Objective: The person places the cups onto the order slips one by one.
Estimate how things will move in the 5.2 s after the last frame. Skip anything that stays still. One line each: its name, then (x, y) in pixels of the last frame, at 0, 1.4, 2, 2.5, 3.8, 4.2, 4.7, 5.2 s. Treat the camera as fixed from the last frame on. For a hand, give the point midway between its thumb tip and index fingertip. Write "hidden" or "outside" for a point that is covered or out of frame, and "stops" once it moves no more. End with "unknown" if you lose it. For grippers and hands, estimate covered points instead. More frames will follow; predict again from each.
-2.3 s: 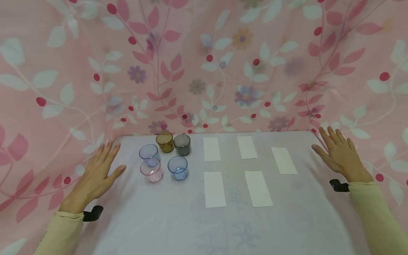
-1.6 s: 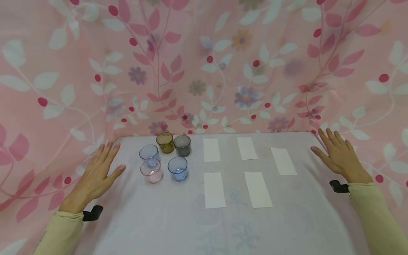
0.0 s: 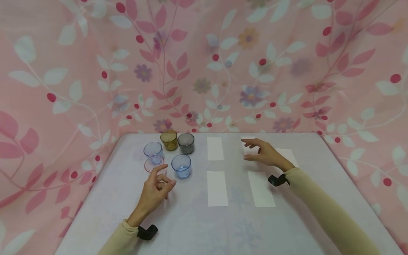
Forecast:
blue glass cup: (182, 166) (182, 166) (182, 166) (184, 164) (202, 147) (206, 143) (209, 140) (211, 140)
left hand: (170, 174) (179, 165) (181, 165) (183, 163) (200, 144) (205, 140) (208, 137) (210, 136)
right hand: (242, 149) (222, 151) (219, 145) stops

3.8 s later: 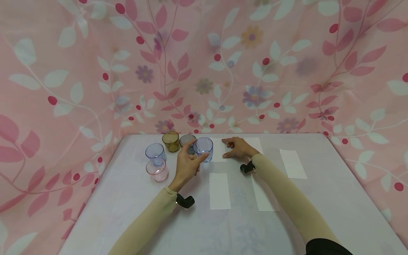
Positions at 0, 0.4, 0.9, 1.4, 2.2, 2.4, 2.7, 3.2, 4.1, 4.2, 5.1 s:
blue glass cup: (203, 149) (208, 145) (211, 142) (213, 141) (215, 142) stops
left hand: (201, 146) (206, 141) (210, 138) (212, 138) (213, 138) (214, 138) (214, 138) (214, 138) (216, 138) (216, 139) (215, 142)

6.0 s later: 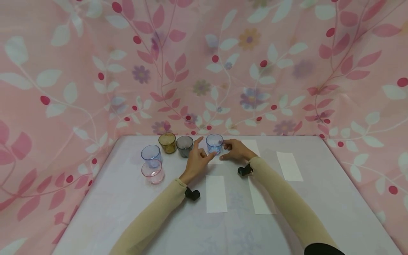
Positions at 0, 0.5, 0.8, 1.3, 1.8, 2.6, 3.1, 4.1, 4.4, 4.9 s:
gray glass cup: (185, 147) (185, 147) (185, 147) (185, 147) (185, 147) (185, 145) (185, 146) (199, 145) (212, 145) (225, 144)
left hand: (207, 145) (191, 146) (185, 145) (181, 144) (182, 145) (183, 145) (183, 146) (197, 145) (210, 144) (224, 143)
right hand: (219, 152) (220, 151) (223, 153) (232, 151) (240, 151) (256, 146) (259, 147) (257, 150) stops

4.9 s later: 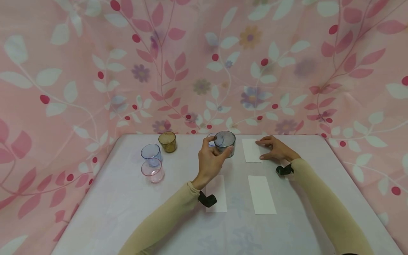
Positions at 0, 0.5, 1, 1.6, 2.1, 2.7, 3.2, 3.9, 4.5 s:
gray glass cup: (224, 144) (236, 142) (239, 143) (245, 143) (250, 141) (252, 142) stops
left hand: (224, 142) (234, 140) (237, 140) (244, 140) (248, 138) (251, 140) stops

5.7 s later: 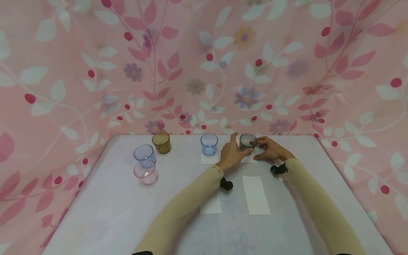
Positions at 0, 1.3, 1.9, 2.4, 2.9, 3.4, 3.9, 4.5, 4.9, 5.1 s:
left hand: (244, 140) (162, 157) (125, 164) (140, 171) stops
right hand: (253, 151) (256, 150) (259, 150) (267, 154) (277, 156) (291, 163) (290, 166) stops

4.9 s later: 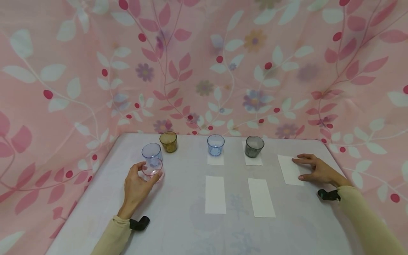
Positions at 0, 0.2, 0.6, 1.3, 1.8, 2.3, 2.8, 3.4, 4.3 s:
pink glass cup: (152, 169) (152, 169) (154, 170) (165, 168) (185, 161) (210, 153) (230, 154) (250, 158) (281, 157)
left hand: (150, 170) (150, 170) (152, 171) (162, 167) (183, 161) (209, 154) (229, 155) (249, 158) (280, 157)

